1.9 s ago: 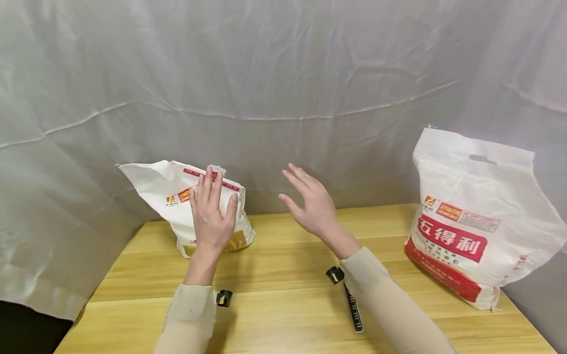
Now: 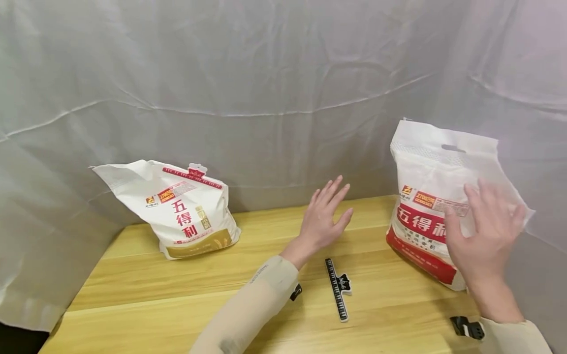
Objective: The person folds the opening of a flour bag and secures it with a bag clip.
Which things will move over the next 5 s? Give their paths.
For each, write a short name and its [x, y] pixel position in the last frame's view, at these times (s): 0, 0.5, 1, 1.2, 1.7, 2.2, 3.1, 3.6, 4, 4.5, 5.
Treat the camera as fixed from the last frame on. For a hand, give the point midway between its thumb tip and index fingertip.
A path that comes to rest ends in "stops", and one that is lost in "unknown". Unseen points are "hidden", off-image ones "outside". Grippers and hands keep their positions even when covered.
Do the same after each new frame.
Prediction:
white flour bag with red label: [449, 205] [449, 205] [449, 205] [449, 204] [446, 202] [416, 197] [356, 189] [332, 186] [313, 183] [292, 182] [279, 182]
left hand: [352, 197] [376, 190] [394, 192] [403, 197] [413, 207] [389, 202] unknown
right hand: [459, 197] [502, 209] [492, 224] [483, 224] [476, 224] [447, 214] [388, 198] [366, 192] [349, 186] [329, 182] [316, 181]

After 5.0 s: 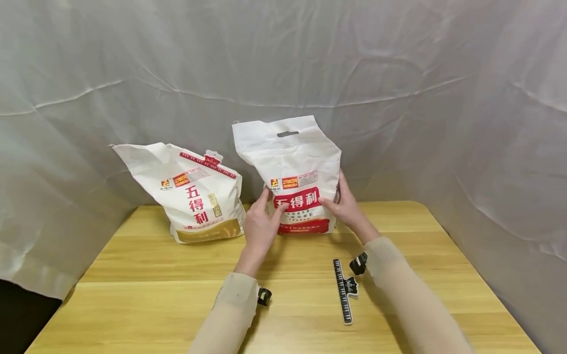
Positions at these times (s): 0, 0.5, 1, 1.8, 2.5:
left hand: [279, 195] [279, 196] [273, 189] [288, 148] [303, 127]
right hand: [330, 181] [339, 177] [347, 165] stops

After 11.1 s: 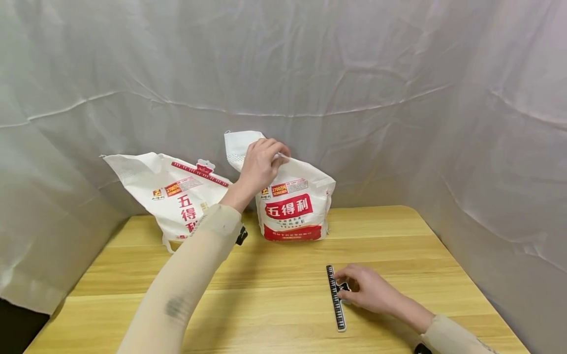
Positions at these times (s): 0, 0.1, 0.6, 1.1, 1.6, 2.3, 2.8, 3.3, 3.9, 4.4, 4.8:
black bag clip: [337, 296] [337, 296] [338, 298] [337, 297] [338, 293] [336, 289] [333, 268] [333, 243] [335, 211] [334, 189] [327, 178]
right hand: [336, 286] [336, 287] [341, 293] [342, 295] [343, 291] [340, 282] [341, 262] [343, 238] [345, 207] [345, 187] [338, 176]

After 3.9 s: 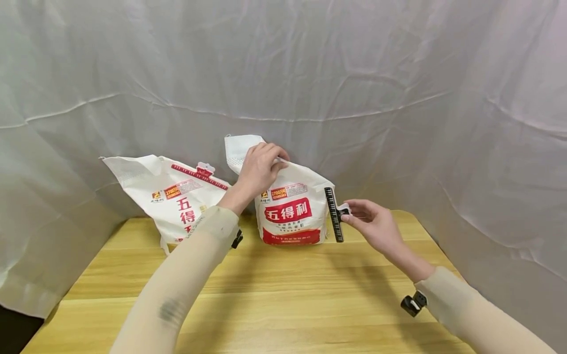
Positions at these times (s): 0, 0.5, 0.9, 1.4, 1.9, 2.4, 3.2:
black bag clip: [335, 214] [334, 193] [327, 182] [323, 170] [316, 165] [314, 166] [307, 171]
right hand: [345, 211] [344, 191] [338, 180] [333, 167] [325, 164] [321, 163] [315, 166]

